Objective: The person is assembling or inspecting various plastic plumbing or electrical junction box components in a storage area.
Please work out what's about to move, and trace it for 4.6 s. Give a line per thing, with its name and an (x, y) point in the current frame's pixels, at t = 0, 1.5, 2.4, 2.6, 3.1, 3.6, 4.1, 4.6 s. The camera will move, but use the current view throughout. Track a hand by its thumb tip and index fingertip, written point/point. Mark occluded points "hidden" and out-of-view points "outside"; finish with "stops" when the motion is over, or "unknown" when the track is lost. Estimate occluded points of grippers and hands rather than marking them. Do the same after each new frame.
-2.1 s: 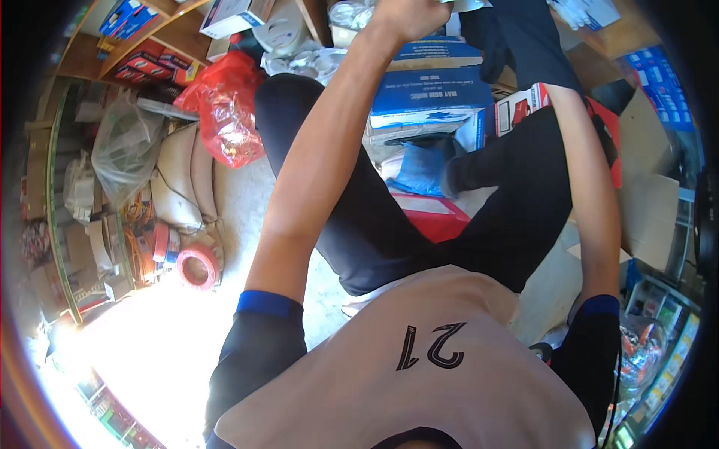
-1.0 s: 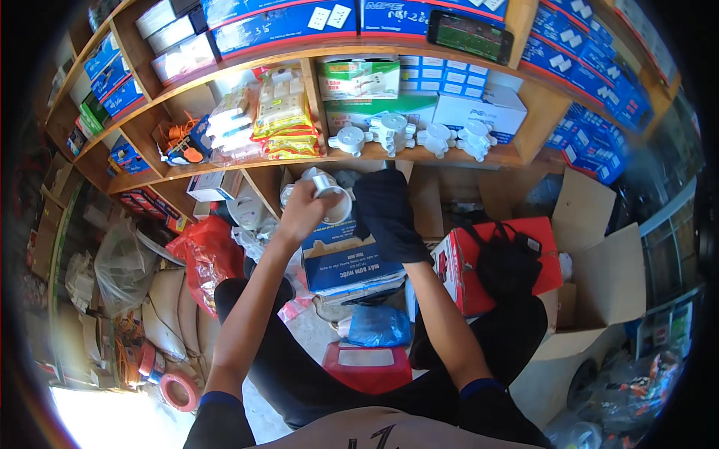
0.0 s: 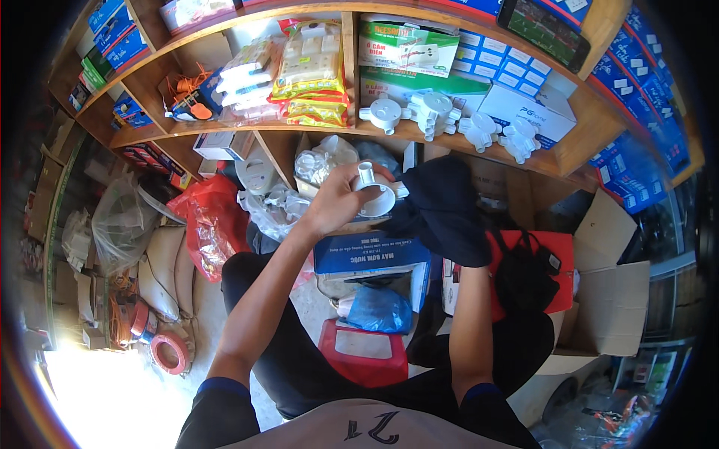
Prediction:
white three-way junction box: (374, 195) (352, 179) (353, 184) (365, 194) (342, 161) (342, 172) (280, 137) hidden
black cloth: (444, 209) (413, 215) (430, 216) (426, 218) (403, 218) (412, 221) (415, 227) (392, 199)
left hand: (378, 188)/(387, 175) (366, 159)/(350, 156) (325, 162)/(369, 170) (350, 194)/(372, 162) (352, 165)/(346, 148) (357, 167)/(348, 157) (292, 132)/(294, 121) (314, 144)/(357, 138)
right hand: (426, 182)/(425, 169) (385, 206)/(380, 186) (396, 222)/(389, 207) (389, 207)/(383, 191) (372, 210)/(369, 193) (378, 201)/(374, 200) (425, 166)/(403, 181) (354, 178)/(358, 154)

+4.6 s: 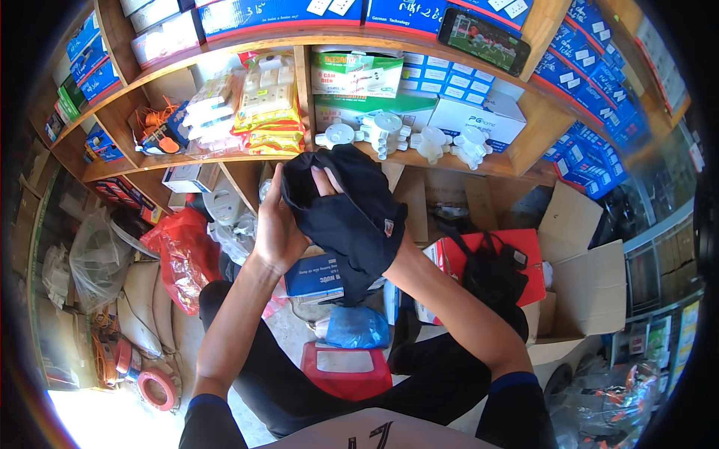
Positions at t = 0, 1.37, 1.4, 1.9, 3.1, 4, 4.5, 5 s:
white three-way junction box: hidden (397, 232) (396, 232) (350, 202) (331, 212) (360, 191) (352, 192) (345, 193)
black cloth: (348, 213) (341, 206) (342, 206) (331, 182) (310, 196) (317, 184) (320, 185) (310, 191)
left hand: (274, 170)/(313, 161) (289, 171)/(280, 172) (309, 183)/(298, 169) (311, 179)/(332, 169) (304, 168)/(328, 176) (306, 184)/(319, 166) (328, 194)/(330, 180) (318, 186)/(319, 182)
right hand: (311, 197)/(313, 175) (362, 201)/(368, 181) (359, 202)/(369, 185) (349, 185)/(345, 153) (317, 238)/(326, 160) (333, 203)/(342, 189) (337, 210)/(344, 208) (339, 209)/(358, 206)

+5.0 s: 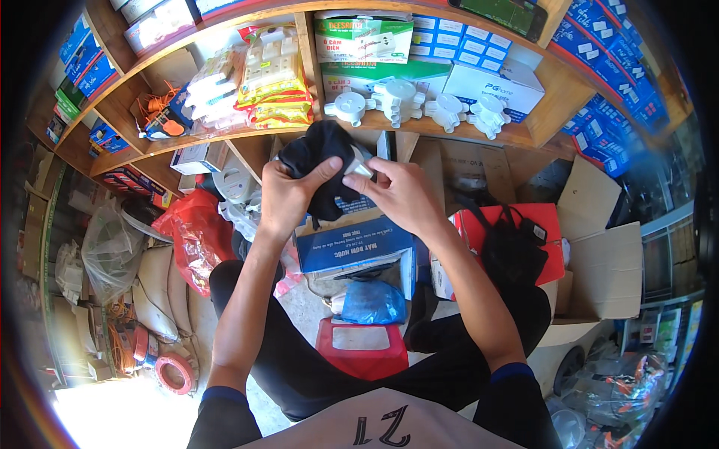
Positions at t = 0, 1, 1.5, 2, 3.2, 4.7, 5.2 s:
white three-way junction box: (357, 164) (332, 180) (357, 192) (355, 183) (337, 200) hidden (354, 198)
black cloth: (320, 163) (280, 159) (338, 181) (324, 179) (315, 191) (361, 208) (327, 173)
left hand: (329, 157)/(330, 154) (293, 144)/(291, 136) (350, 176)/(337, 166) (352, 186)/(336, 153) (307, 157)/(335, 141) (351, 181)/(377, 171) (350, 181)/(352, 153)
right hand: (352, 181)/(372, 179) (359, 192)/(364, 179) (364, 192)/(361, 179) (367, 181)/(361, 162) (330, 189)/(342, 175) (371, 156)/(375, 134) (363, 175)/(368, 139)

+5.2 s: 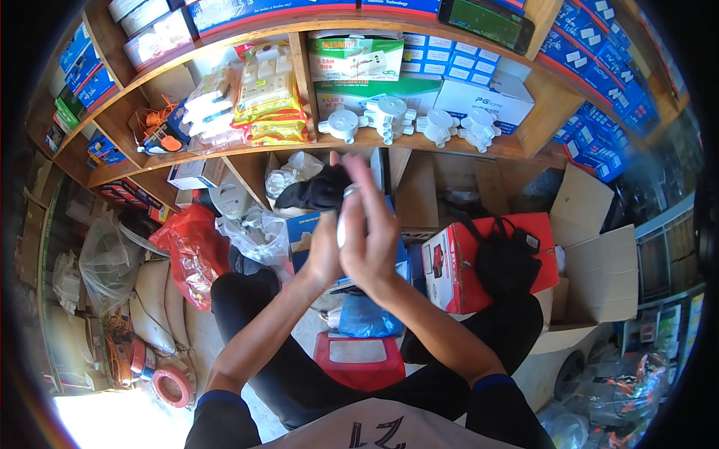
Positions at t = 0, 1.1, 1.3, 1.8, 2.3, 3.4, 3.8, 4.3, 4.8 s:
white three-way junction box: (346, 216) (355, 206) (374, 198) (384, 194) (376, 204) (368, 215) (371, 199) (333, 191) (350, 204)
black cloth: (320, 191) (342, 260) (354, 260) (359, 253) (358, 268) (321, 201) (341, 208) (350, 212) hidden
left hand: (342, 198)/(344, 170) (356, 203)/(366, 224) (355, 205)/(369, 239) (356, 218)/(364, 249) (367, 221)/(381, 231) (318, 167)/(326, 201) (365, 203)/(351, 189) (309, 167)/(345, 170) (338, 180)/(363, 188)
right hand: (354, 194)/(358, 157) (352, 194)/(350, 161) (372, 177)/(368, 151) (388, 172)/(381, 145) (378, 184)/(369, 159) (382, 167)/(344, 155) (397, 155)/(369, 144) (330, 241)/(344, 162) (351, 231)/(351, 184)

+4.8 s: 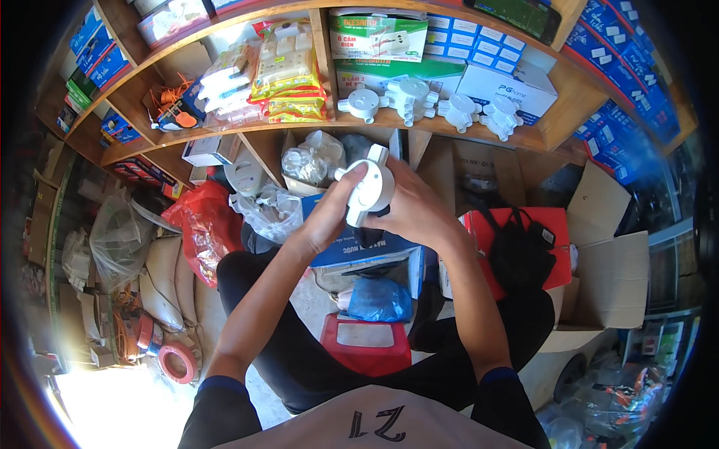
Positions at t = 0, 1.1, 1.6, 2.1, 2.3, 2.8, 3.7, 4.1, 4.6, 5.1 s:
white three-way junction box: (368, 185) (350, 187) (339, 179) (310, 159) (340, 205) (335, 179) (334, 181) (348, 178) (317, 178) (326, 175)
black cloth: hidden (372, 176) (352, 180) (344, 178) (354, 189) (352, 201) (359, 188) (363, 196) (374, 164) (368, 191)
left hand: (358, 159)/(383, 169) (341, 154)/(370, 159) (332, 151)/(356, 157) (330, 153)/(340, 154) (342, 160)/(359, 166) (358, 180)/(349, 174) (343, 162)/(352, 172) (352, 173)/(366, 160) (285, 143)/(331, 147) (300, 153)/(339, 151)
right hand: (368, 212)/(371, 164) (377, 164)/(388, 143) (372, 198)/(353, 175) (343, 195)/(350, 159) (352, 190)/(365, 173) (354, 185)/(350, 191) (352, 186)/(356, 209) (365, 182)/(362, 214) (388, 159)/(377, 197) (340, 201)/(349, 175)

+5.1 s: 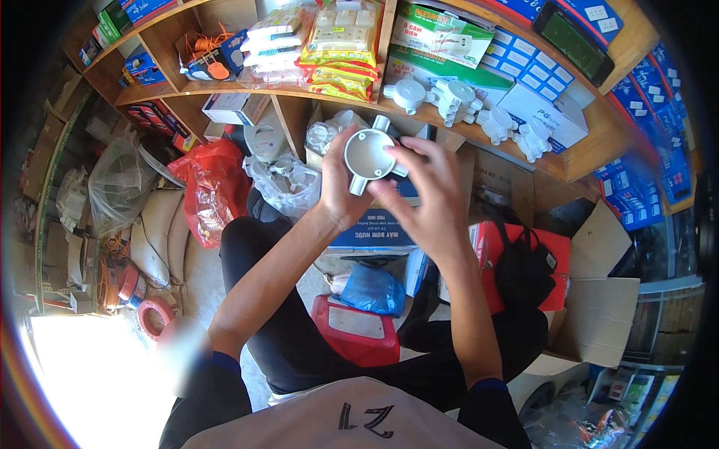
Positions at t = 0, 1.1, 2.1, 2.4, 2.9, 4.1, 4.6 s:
white three-way junction box: (371, 155) (446, 131) (500, 122) stops
black cloth: (407, 180) (377, 187) (390, 189) (391, 194) (390, 192) stops
left hand: (346, 127)/(385, 134) (373, 144)/(377, 171) (395, 149)/(391, 176) (399, 156)/(392, 180) (397, 155)/(391, 178) stops
right hand: (383, 183)/(399, 159) (458, 142)/(458, 128) (514, 116)/(516, 127) (501, 111)/(512, 128) (495, 123)/(509, 132) (443, 109)/(460, 95) (456, 111)/(470, 102)

